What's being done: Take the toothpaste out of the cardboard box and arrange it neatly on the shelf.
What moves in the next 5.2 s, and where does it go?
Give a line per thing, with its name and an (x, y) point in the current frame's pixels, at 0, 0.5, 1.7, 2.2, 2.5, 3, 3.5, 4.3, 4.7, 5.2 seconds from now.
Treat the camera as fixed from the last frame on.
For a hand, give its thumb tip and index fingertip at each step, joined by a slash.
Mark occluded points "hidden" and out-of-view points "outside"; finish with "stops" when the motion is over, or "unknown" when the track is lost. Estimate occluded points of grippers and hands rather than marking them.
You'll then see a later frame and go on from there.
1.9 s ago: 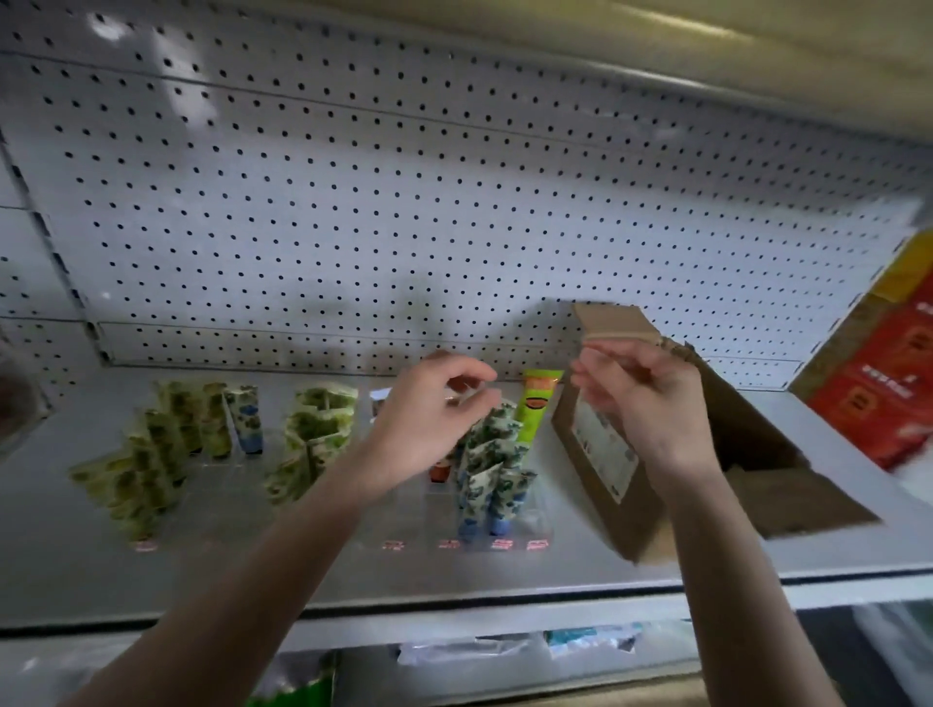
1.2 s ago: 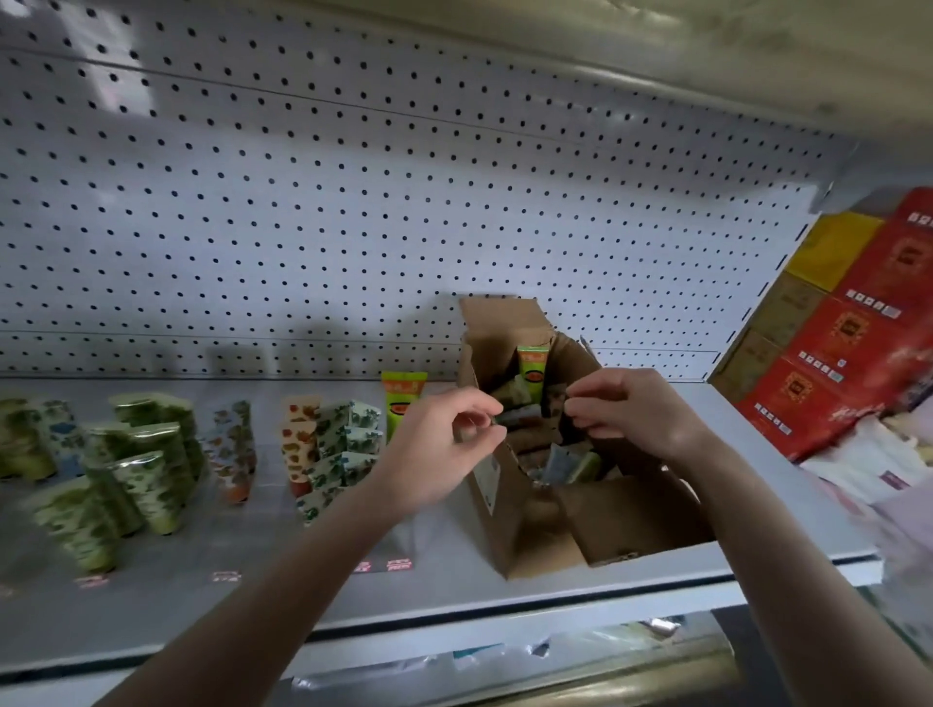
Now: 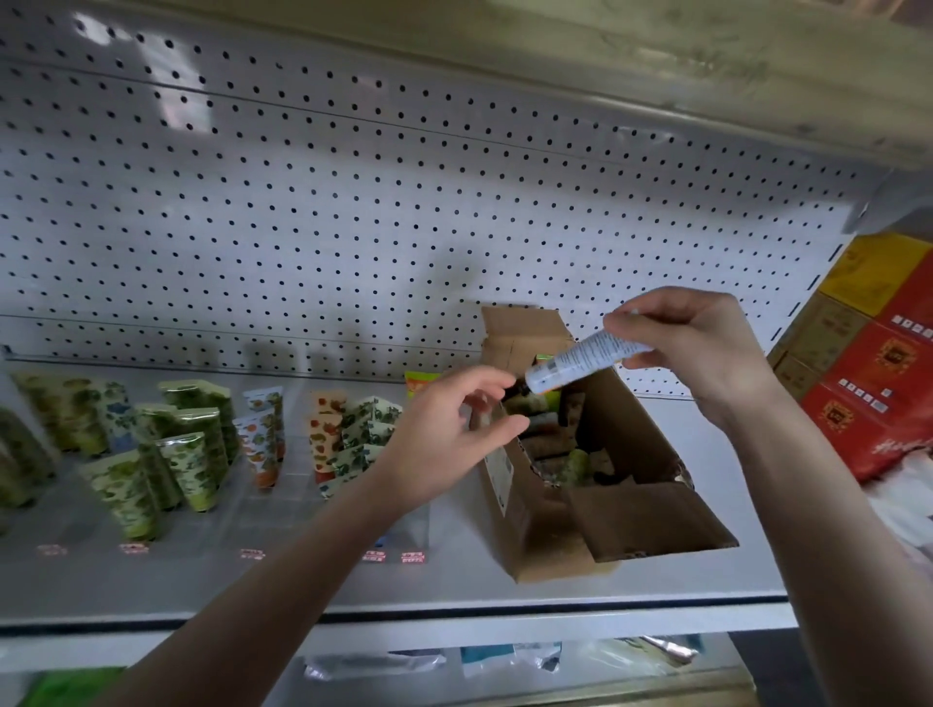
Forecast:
light blue tube with orange fruit print: (580, 360) (425, 380) (192, 393) (218, 450) (222, 464) (234, 478) (239, 476) stops
left hand: (526, 416)/(518, 376) (436, 401)/(421, 400) (195, 408)/(184, 392) (213, 419)/(211, 415) (213, 412)/(216, 417) (224, 426)/(227, 433) (225, 422)/(229, 426) (238, 401)/(240, 396) (353, 394)/(358, 372) (496, 409)/(497, 397)
right hand: (602, 319)/(609, 320) (450, 325)/(447, 343) (209, 359)/(196, 351) (231, 417)/(218, 412) (235, 425)/(222, 423) (246, 437)/(235, 435) (250, 434)/(236, 432) (288, 394)/(285, 393) (428, 360)/(427, 361) (568, 399)/(569, 394)

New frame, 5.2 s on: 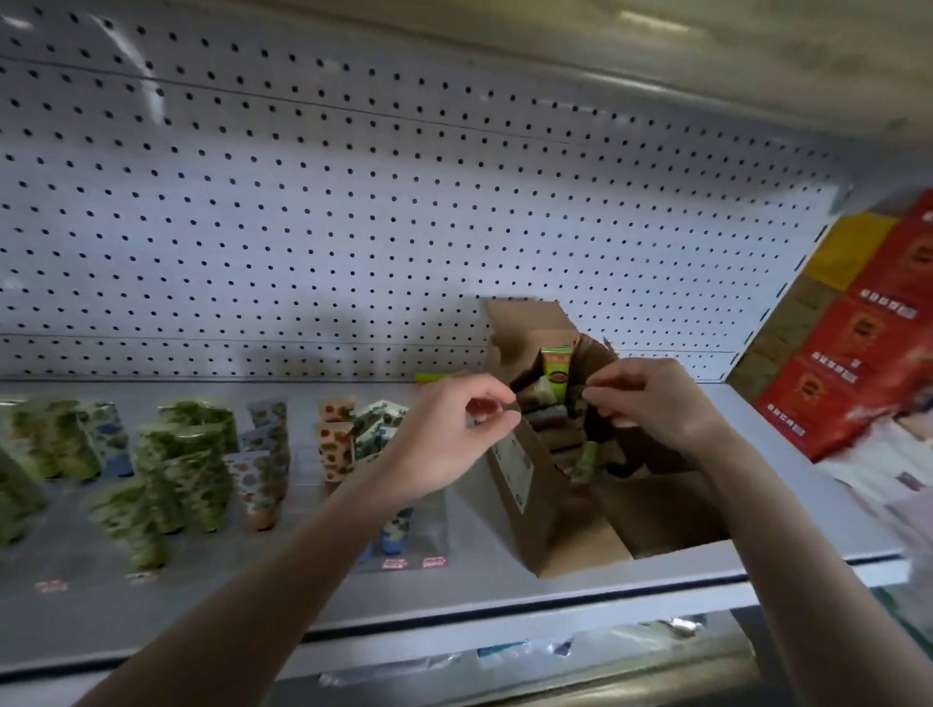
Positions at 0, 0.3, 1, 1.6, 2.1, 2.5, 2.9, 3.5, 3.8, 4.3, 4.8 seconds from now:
pale green tube with green leaf print: (586, 461) (586, 461) (580, 403) (407, 348) (221, 426) (148, 487) (162, 517) (169, 527) (172, 527) (178, 511) (178, 511)
left hand: (520, 408)/(518, 396) (531, 407)/(531, 397) (516, 397)/(517, 390) (362, 349)/(367, 356) (191, 385)/(189, 394) (137, 439)/(133, 442) (141, 464)/(142, 467) (151, 468)/(154, 470) (148, 468)/(146, 470) (193, 436)/(198, 435) (396, 409)/(403, 401)
right hand: (586, 393)/(586, 388) (585, 422)/(597, 425) (605, 359)/(625, 349) (443, 356)/(443, 355) (213, 369)/(204, 359) (158, 439)/(141, 441) (160, 475)/(153, 481) (168, 490)/(155, 497) (157, 486)/(156, 490) (257, 427)/(243, 430) (478, 375)/(477, 368)

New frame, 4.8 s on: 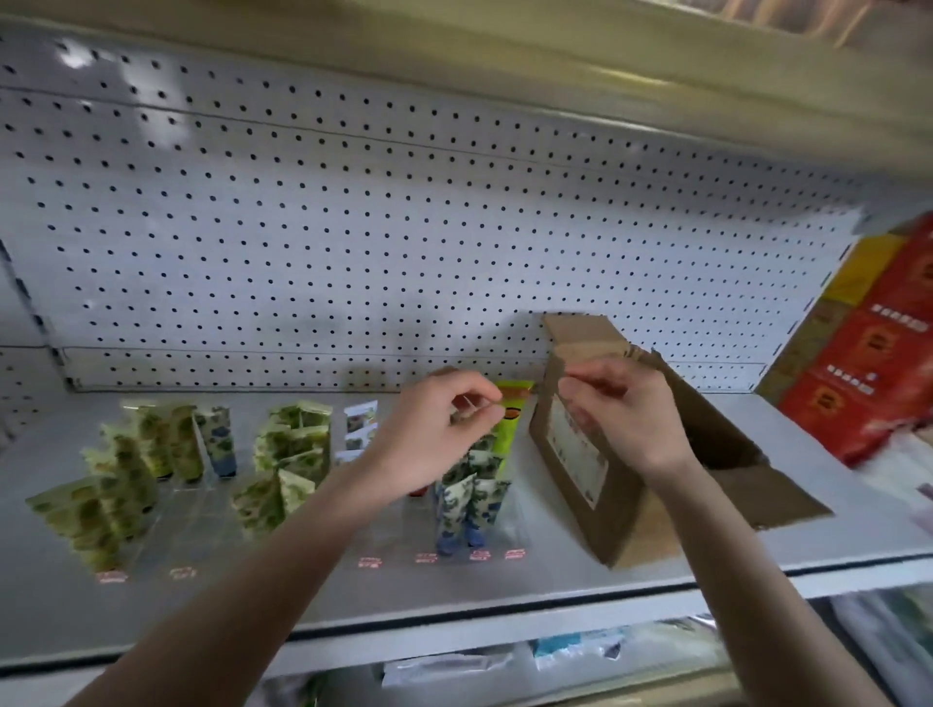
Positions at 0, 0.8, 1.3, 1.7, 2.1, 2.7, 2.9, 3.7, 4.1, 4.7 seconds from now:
bright lime green tube with red logo: (612, 380) (615, 381) (610, 379) (642, 345) (592, 317) (545, 408) (534, 422) (526, 428) (527, 427) (522, 435)
left hand: (504, 408)/(507, 401) (602, 375)/(606, 373) (581, 368)/(587, 369) (577, 352)/(583, 353) (586, 289)/(584, 267) (534, 368)/(540, 358) (526, 378)/(534, 369) (509, 377)/(520, 369) (508, 378)/(519, 372) (502, 392)/(511, 381)
right hand: (567, 379)/(568, 372) (624, 361)/(626, 361) (602, 368)/(609, 367) (649, 306)/(649, 304) (617, 272)/(608, 272) (556, 363)/(548, 361) (549, 380)/(547, 384) (536, 390)/(538, 392) (534, 391)/(537, 392) (532, 405)/(526, 403)

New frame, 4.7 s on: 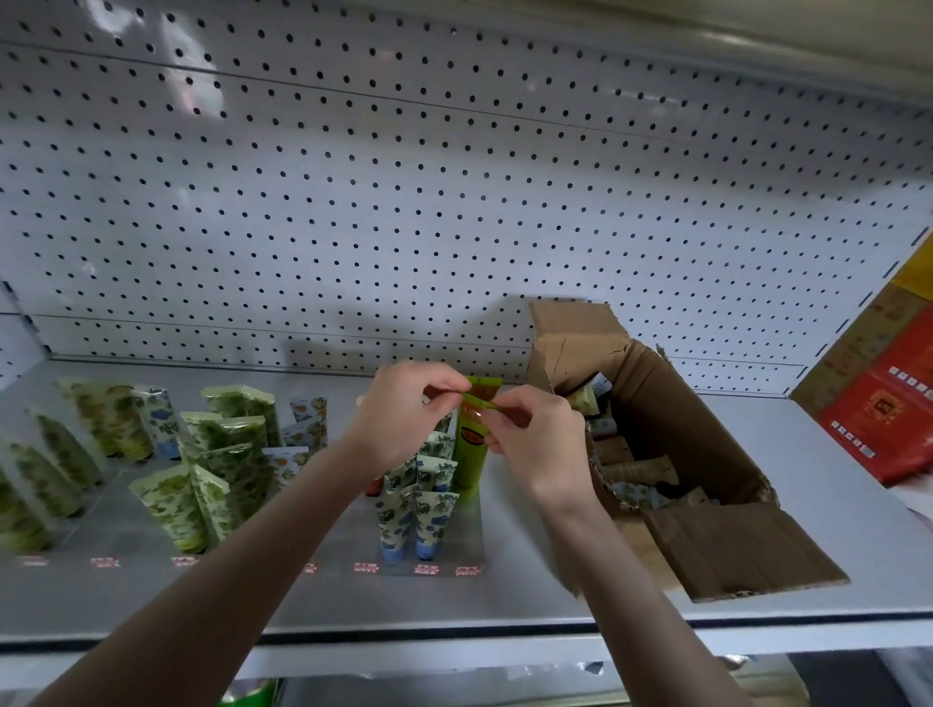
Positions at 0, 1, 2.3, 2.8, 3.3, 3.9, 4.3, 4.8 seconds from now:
light blue tube with orange fruit print: hidden hidden (451, 368) (289, 437) (262, 485) (271, 507) (274, 514) (279, 511)
left hand: (457, 391)/(470, 378) (558, 381)/(568, 369) (443, 400)/(435, 386) (291, 453)/(273, 437) (257, 458)/(249, 439) (258, 455)/(261, 460) stops
right hand: (490, 408)/(486, 406) (603, 414)/(609, 412) (463, 322)/(467, 321) (296, 405)/(288, 404) (284, 444)/(269, 446) (290, 474)/(281, 474) (289, 479)/(279, 477) (295, 481)/(280, 478)

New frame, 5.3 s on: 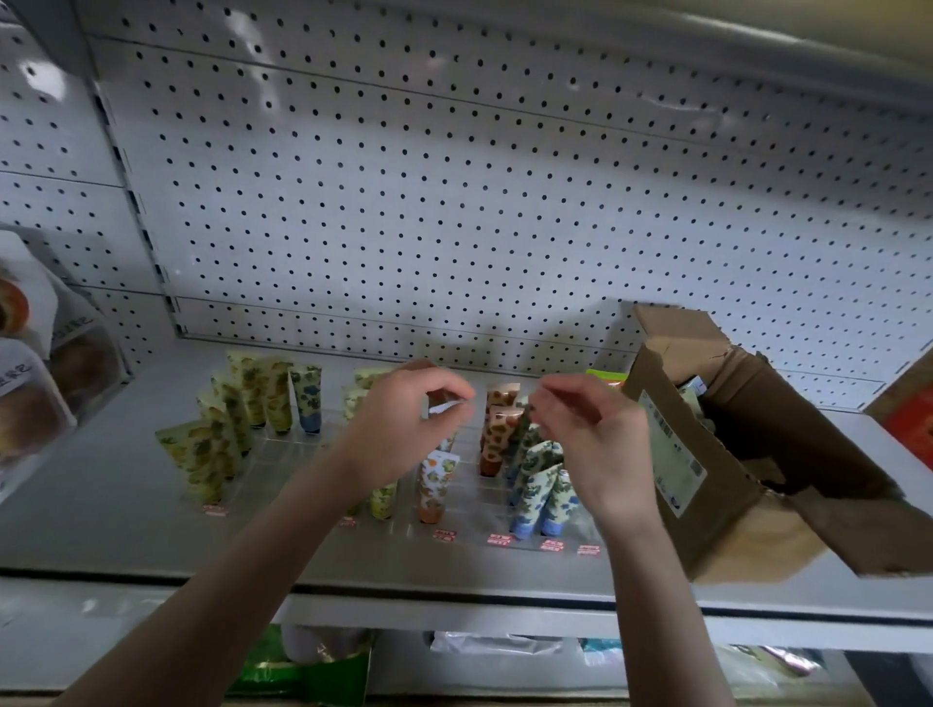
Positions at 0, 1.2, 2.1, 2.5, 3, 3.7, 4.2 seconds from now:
yellow-green tube with yellow fruit print: hidden hidden (697, 427) (753, 377) (658, 366) (561, 394) (484, 404)
left hand: (470, 404)/(479, 397) (705, 416)/(709, 404) (687, 409)/(692, 399) (702, 397)/(701, 393) (645, 328)/(640, 349) (543, 347)/(551, 336) (463, 359)/(469, 343)
right hand: (539, 390)/(540, 379) (752, 416)/(750, 414) (695, 435)/(698, 442) (759, 397)/(754, 402) (663, 423)/(674, 397) (548, 402)/(551, 388) (490, 361)/(492, 358)

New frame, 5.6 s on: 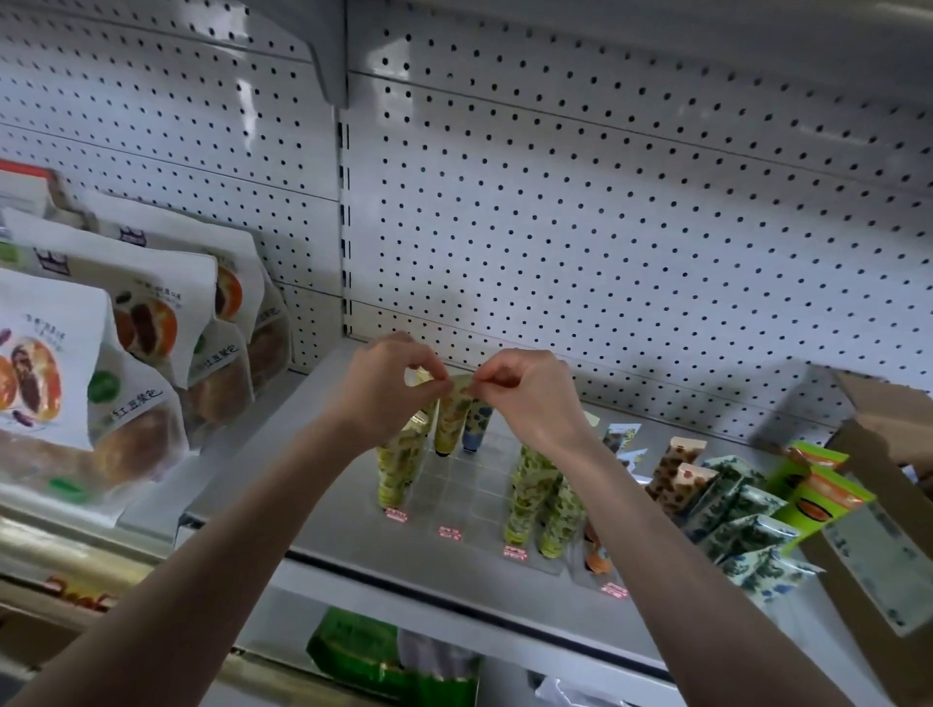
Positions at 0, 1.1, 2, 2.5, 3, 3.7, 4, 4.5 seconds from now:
left hand: (452, 379)/(447, 376) (455, 380)/(454, 376) (478, 370)/(477, 361) (633, 402)/(638, 380) (841, 464)/(839, 435) outside outside (926, 479)/(922, 465)
right hand: (472, 380)/(468, 379) (474, 395)/(462, 389) (515, 371)/(513, 362) (690, 387)/(690, 380) outside outside (915, 481)/(916, 488) outside

